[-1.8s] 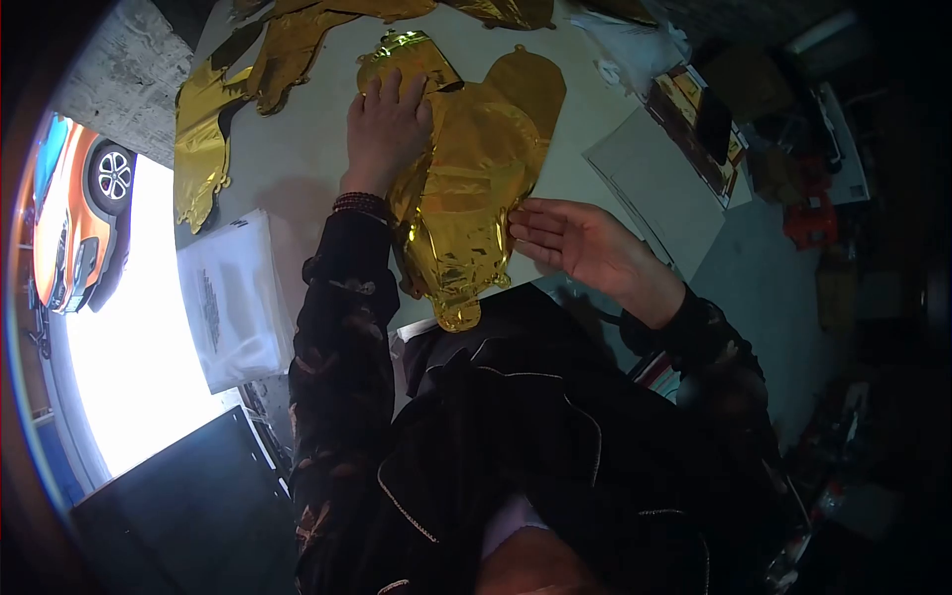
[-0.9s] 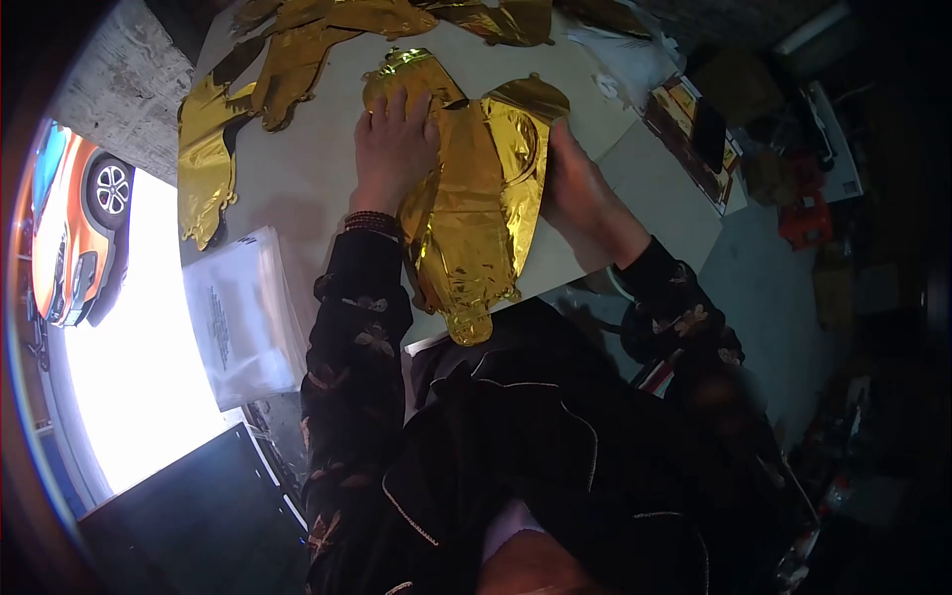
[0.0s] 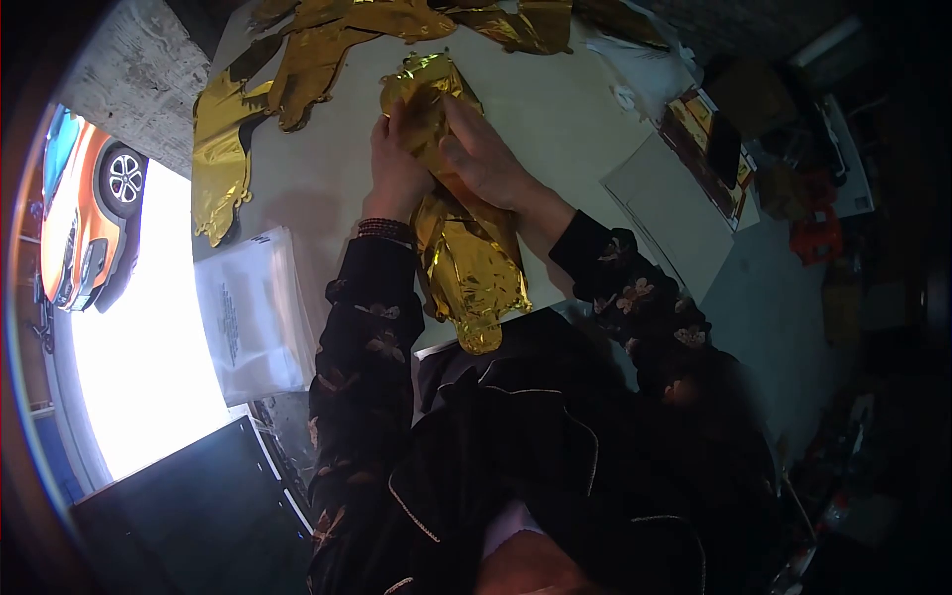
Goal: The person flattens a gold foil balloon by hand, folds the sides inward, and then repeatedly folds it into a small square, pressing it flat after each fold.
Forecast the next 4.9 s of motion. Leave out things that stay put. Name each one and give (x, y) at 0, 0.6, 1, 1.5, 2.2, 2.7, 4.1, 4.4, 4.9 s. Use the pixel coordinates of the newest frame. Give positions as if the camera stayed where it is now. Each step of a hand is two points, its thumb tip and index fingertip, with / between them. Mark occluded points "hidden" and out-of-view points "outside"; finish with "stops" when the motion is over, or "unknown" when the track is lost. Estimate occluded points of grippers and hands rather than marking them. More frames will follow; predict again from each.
left hand: (436, 144)/(430, 108) (437, 147)/(434, 108) (388, 134)/(383, 105) (387, 129)/(377, 101) (440, 133)/(437, 101) (453, 136)/(445, 101) (464, 156)/(441, 99) (467, 162)/(442, 102) (455, 169)/(433, 98)
right hand: (435, 141)/(445, 93) (442, 145)/(443, 106) (436, 159)/(441, 115) (437, 155)/(455, 108) (442, 152)/(456, 107) (439, 159)/(456, 106) (518, 287)/(477, 239) (539, 310)/(498, 267) (453, 154)/(442, 117)

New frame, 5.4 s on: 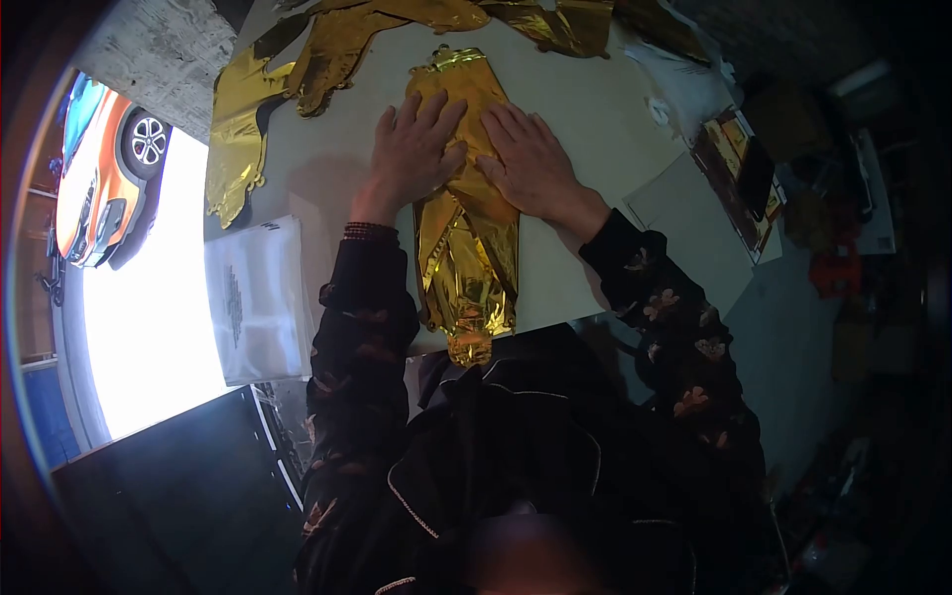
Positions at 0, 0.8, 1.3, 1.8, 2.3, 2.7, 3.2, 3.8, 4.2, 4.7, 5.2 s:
gold foil balloon: (466, 199) (464, 196) (465, 204) (463, 215) (459, 219) (460, 216) (458, 215) (459, 216) (459, 223) (462, 211) (460, 207)
left hand: (459, 144)/(456, 102) (435, 151)/(435, 109) (456, 175)/(456, 127) (449, 168)/(456, 127) unknown

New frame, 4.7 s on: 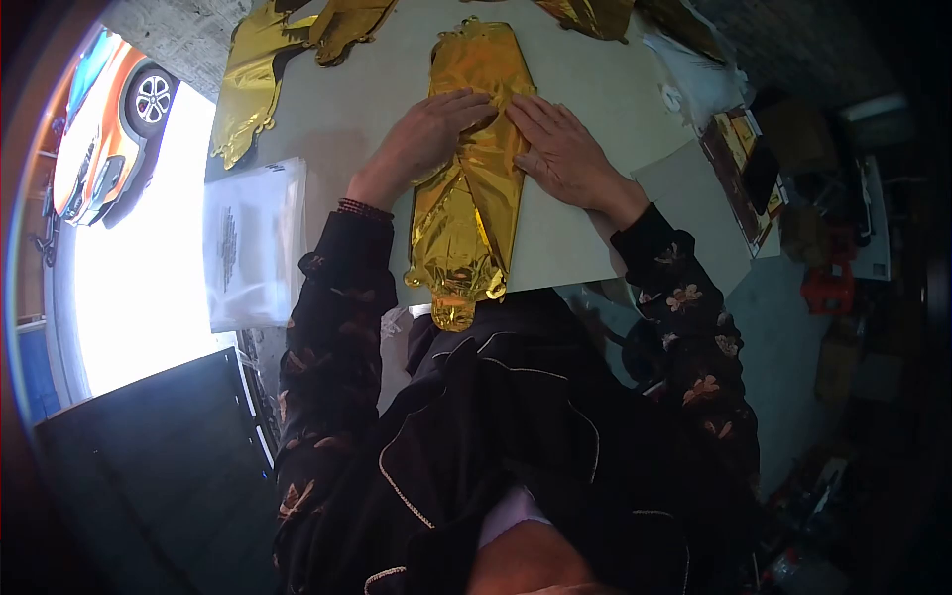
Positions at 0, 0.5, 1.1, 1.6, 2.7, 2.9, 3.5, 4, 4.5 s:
left hand: (458, 136)/(490, 103) (466, 124)/(484, 96) (472, 119)/(475, 83) (472, 120)/(476, 82) (476, 121)/(474, 81) (476, 121)/(476, 82) (474, 121)/(474, 82) (477, 125)/(477, 78) (475, 128)/(470, 81)
right hand: (512, 159)/(511, 107) (506, 142)/(506, 96) (499, 119)/(496, 74) (492, 107)/(493, 68) (464, 59)/(458, 31) (469, 47)/(467, 19) (512, 198)/(489, 149) (543, 315)/(500, 262) (551, 336)/(522, 299)

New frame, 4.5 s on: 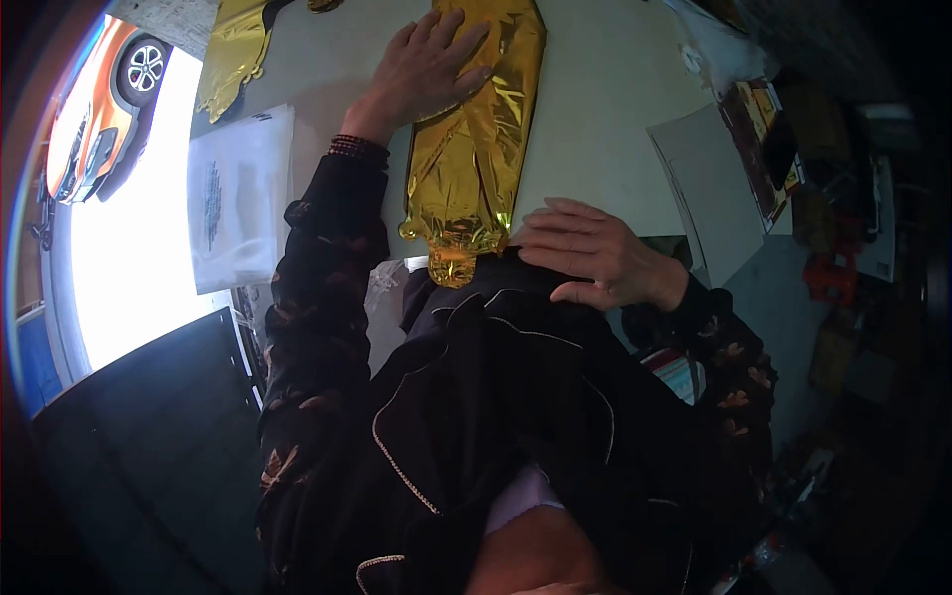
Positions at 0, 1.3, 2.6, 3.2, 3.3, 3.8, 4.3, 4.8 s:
gold foil balloon: (470, 123) (469, 126) (477, 111) (494, 39) (494, 35) (481, 42) stops
left hand: (479, 71)/(474, 22) (483, 71)/(482, 23) (438, 97)/(464, 81) (457, 74)/(444, 79) (455, 69)/(439, 76) (437, 58)/(432, 82) (424, 50)/(415, 59) (424, 54)/(416, 60)
right hand: (554, 297)/(524, 255) (521, 195)/(504, 166) (496, 139)/(481, 119) (514, 62)/(502, 67) (515, 65)/(508, 73) (524, 54)/(520, 66) (522, 51)/(518, 64) (536, 42)/(532, 44)

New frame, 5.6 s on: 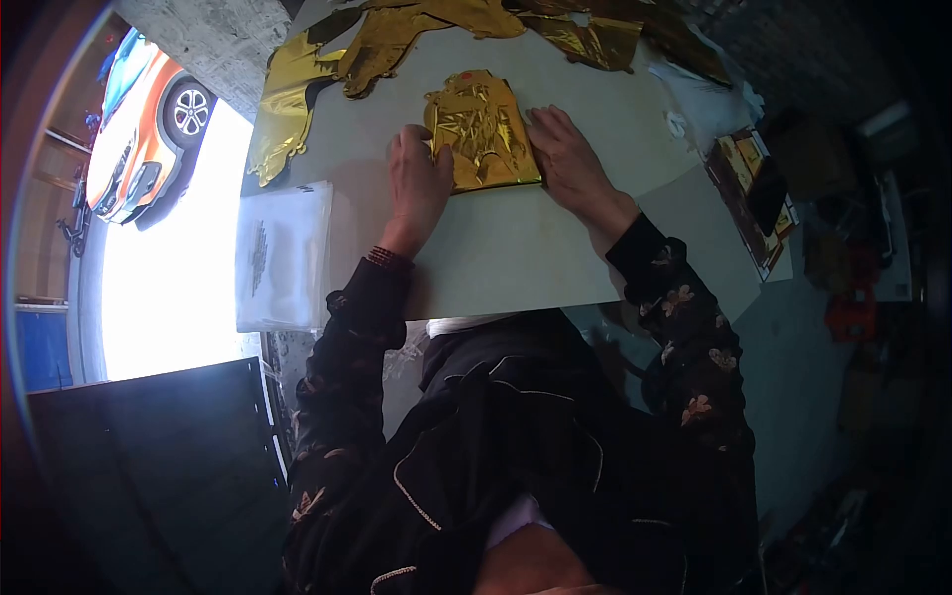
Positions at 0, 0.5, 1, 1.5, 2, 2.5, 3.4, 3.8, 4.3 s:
gold foil balloon: (480, 134) (472, 134) (470, 134) stops
left hand: (445, 149)/(431, 139) (501, 171)/(498, 133) (504, 177)/(485, 124) (504, 176)/(482, 122) (501, 167)/(484, 123) (507, 173)/(486, 125) (445, 166)/(440, 129) (445, 160)/(419, 112) (446, 211)/(421, 149)
right hand: (540, 147)/(521, 125) (531, 148)/(515, 122) (516, 139)/(508, 125) (513, 129)/(519, 134) (501, 114)/(509, 113) (493, 99)/(497, 69) (480, 139)/(473, 106) (481, 132)/(475, 99) (528, 185)/(535, 165)

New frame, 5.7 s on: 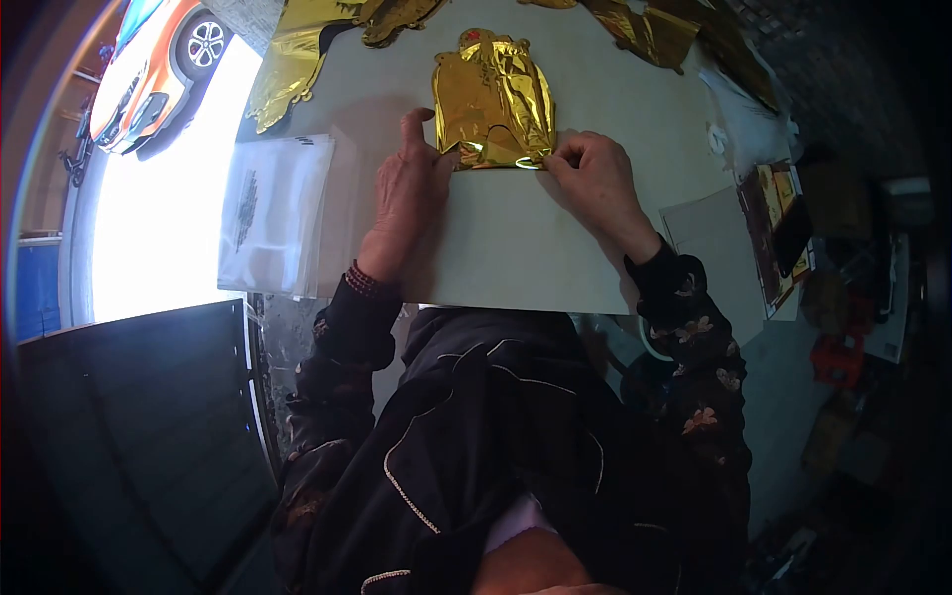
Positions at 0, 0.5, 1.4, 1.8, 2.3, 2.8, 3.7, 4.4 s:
left hand: (455, 161)/(429, 120) (450, 168)/(442, 120) (446, 154)/(431, 112) (442, 167)/(431, 113) (437, 166)/(427, 115) (431, 154)/(419, 114) (478, 134)/(454, 87) (475, 128)/(453, 84)
right hand: (547, 160)/(559, 165) (546, 165)/(555, 157) (546, 163)/(557, 163) (540, 155)/(557, 154) (540, 157)/(546, 154) (541, 152)/(551, 159) (544, 147)/(551, 144) (534, 116)/(515, 91)

